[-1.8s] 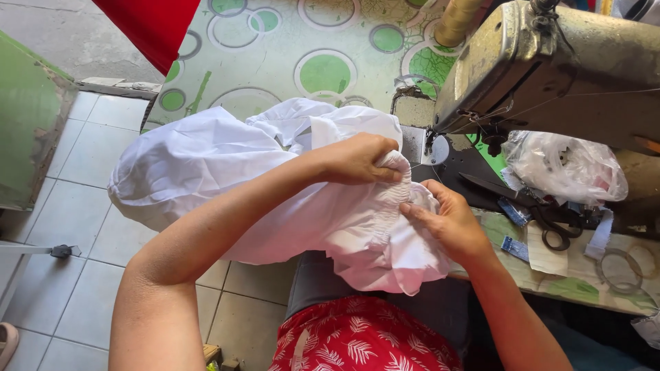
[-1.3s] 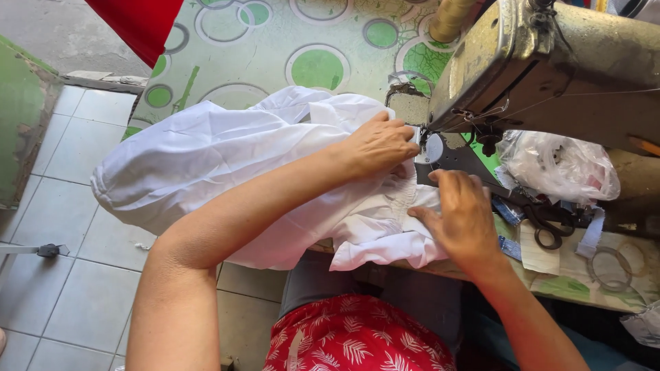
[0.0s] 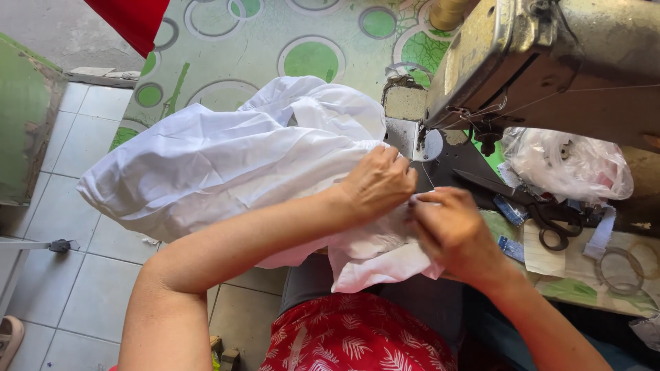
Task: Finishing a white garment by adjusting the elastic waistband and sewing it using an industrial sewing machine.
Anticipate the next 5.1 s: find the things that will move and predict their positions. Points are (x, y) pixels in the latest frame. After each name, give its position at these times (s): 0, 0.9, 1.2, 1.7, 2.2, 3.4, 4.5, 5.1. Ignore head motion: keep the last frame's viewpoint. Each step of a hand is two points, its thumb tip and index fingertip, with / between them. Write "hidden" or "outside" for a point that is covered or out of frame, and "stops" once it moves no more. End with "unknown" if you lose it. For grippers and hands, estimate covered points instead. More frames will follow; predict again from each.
white garment with elastic waistband: (263, 173) (261, 165) (266, 156) (273, 145) (278, 137) (276, 145) (282, 146) (277, 139)
left hand: (404, 181)/(397, 181) (412, 202)/(412, 158) (416, 187)/(413, 144) (418, 176)/(415, 142) (426, 164)/(417, 137) (408, 158)/(420, 134) (416, 231)/(411, 180) (410, 213)/(415, 163)
right hand: (410, 215)/(410, 208) (428, 160)/(425, 153) (482, 142)/(479, 121) (423, 173)/(417, 159) (435, 170)/(428, 155) (445, 159)/(438, 157) (449, 218)/(428, 180) (420, 177)/(418, 158)

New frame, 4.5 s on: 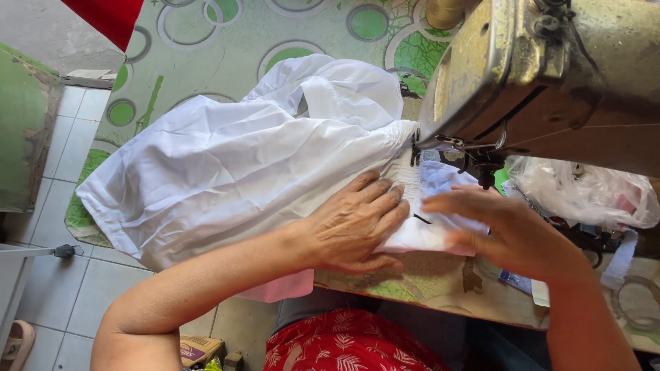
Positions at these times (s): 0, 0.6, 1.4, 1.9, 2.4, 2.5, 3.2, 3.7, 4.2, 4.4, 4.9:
white garment with elastic waistband: (258, 173) (254, 164) (257, 163) (256, 161) (255, 163) (254, 164) (257, 162) (257, 162) (261, 159) stops
left hand: (407, 269)/(402, 210) (401, 249)/(408, 189) (408, 237)/(411, 183) (411, 241)/(403, 182) (410, 234)/(406, 184) (411, 232)/(406, 182) (412, 245)/(407, 181) (396, 179)/(396, 175) (401, 185)/(403, 161) (399, 178)/(396, 167) (400, 222)/(411, 190)
right hand: (446, 250)/(423, 207) (414, 202)/(413, 180) (417, 194)/(417, 173) (435, 208)/(432, 184) (418, 202)/(416, 184) (419, 200)/(416, 182) (440, 196)/(420, 174) (431, 210)/(424, 172) (432, 162)/(432, 157) (425, 173)/(427, 157) (442, 219)/(421, 200)

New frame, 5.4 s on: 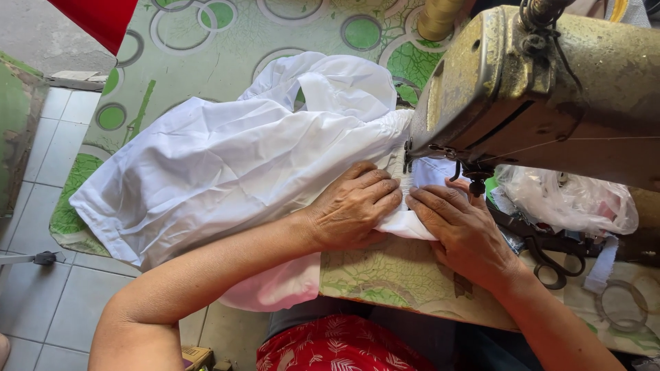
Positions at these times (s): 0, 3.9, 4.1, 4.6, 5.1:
white garment with elastic waistband: (253, 165) (180, 218) (190, 221) (203, 216) (195, 225)
black scissors: (528, 239) (528, 239) (528, 239) (507, 239) (479, 262)
left hand: (394, 225)/(402, 195) (302, 314)/(304, 282) (314, 257)/(312, 257) (338, 255)/(326, 252) (325, 255)/(323, 253)
right hand: (426, 223)/(410, 203) outside/(649, 234) (486, 234)/(477, 220) (469, 217)/(460, 198) (401, 239)/(394, 232)

